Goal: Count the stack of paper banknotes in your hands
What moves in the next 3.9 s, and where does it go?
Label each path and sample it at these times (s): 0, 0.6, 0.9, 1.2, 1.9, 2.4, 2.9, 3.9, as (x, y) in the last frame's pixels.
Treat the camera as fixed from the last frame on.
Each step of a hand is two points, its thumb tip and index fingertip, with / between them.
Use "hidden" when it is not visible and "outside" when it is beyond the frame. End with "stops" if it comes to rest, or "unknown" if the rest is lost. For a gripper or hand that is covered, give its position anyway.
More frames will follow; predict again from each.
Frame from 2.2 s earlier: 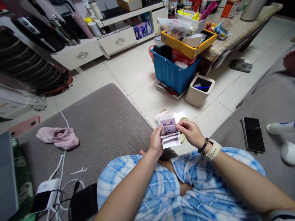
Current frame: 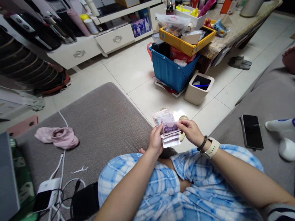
right hand: (177, 124)/(178, 130) (175, 128)/(179, 122) (175, 126)/(178, 127) (176, 126)/(179, 127) (176, 124)/(178, 127) (177, 123)/(178, 126) (175, 126)/(179, 122) (176, 123)/(179, 126)

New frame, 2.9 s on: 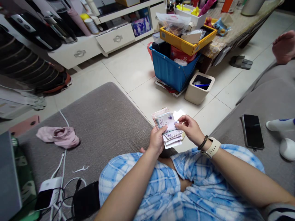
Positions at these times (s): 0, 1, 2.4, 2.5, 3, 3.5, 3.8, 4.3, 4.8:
left hand: (169, 126)/(167, 120) (164, 123)/(165, 123) (164, 124)/(166, 124) (163, 124)/(165, 124) (161, 124)/(164, 123) (161, 124)/(164, 123) (161, 123)/(164, 123) (164, 125)/(166, 121) (166, 125)/(168, 123)
right hand: (176, 125)/(179, 122) (177, 123)/(179, 126) (175, 127)/(177, 128) (175, 127)/(177, 128) (174, 128)/(176, 129) (175, 127)/(175, 129) (177, 124)/(175, 133) (172, 135)/(172, 121) (174, 131)/(177, 119)

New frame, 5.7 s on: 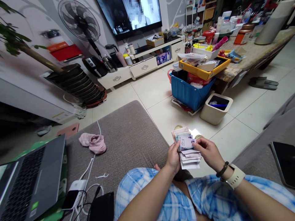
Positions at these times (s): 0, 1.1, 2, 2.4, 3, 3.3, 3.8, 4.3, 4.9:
right hand: (194, 144)/(196, 148) (195, 143)/(194, 147) (193, 147)/(195, 146) (193, 144)/(196, 141) (193, 146)/(194, 148) (192, 145)/(192, 147) (192, 145)/(191, 145) (194, 144)/(194, 148) (194, 144)/(195, 150)

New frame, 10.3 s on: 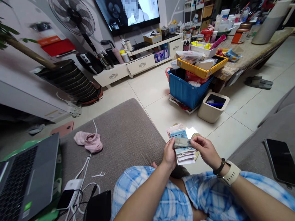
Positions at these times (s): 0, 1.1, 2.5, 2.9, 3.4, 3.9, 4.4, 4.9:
left hand: (175, 137)/(179, 138) (181, 141)/(181, 138) (175, 137)/(179, 137) (175, 137)/(179, 137) (176, 137)/(179, 137) (178, 138)/(179, 137) (179, 139)/(180, 138) (175, 137)/(179, 136)
right hand: (192, 142)/(192, 145) (190, 143)/(192, 143) (191, 142)/(193, 146) (191, 142)/(192, 146) (192, 143)/(192, 146) (189, 147)/(192, 144) (190, 144)/(193, 146) (190, 144)/(192, 146)

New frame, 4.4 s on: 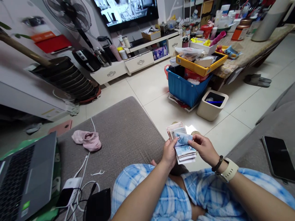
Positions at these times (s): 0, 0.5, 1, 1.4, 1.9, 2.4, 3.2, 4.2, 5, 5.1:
left hand: (178, 137)/(179, 136) (174, 135)/(178, 134) (174, 135)/(178, 134) (176, 137)/(179, 137) (173, 134)/(178, 134) (171, 134)/(175, 134) (177, 136)/(179, 135) stops
right hand: (188, 141)/(192, 144) (188, 142)/(191, 144) (189, 142)/(189, 143) (188, 145)/(187, 146) (187, 149)/(186, 149) (186, 150)/(187, 154) (188, 142)/(191, 144) (188, 144)/(188, 147) (186, 146)/(190, 149) (186, 146)/(190, 143)

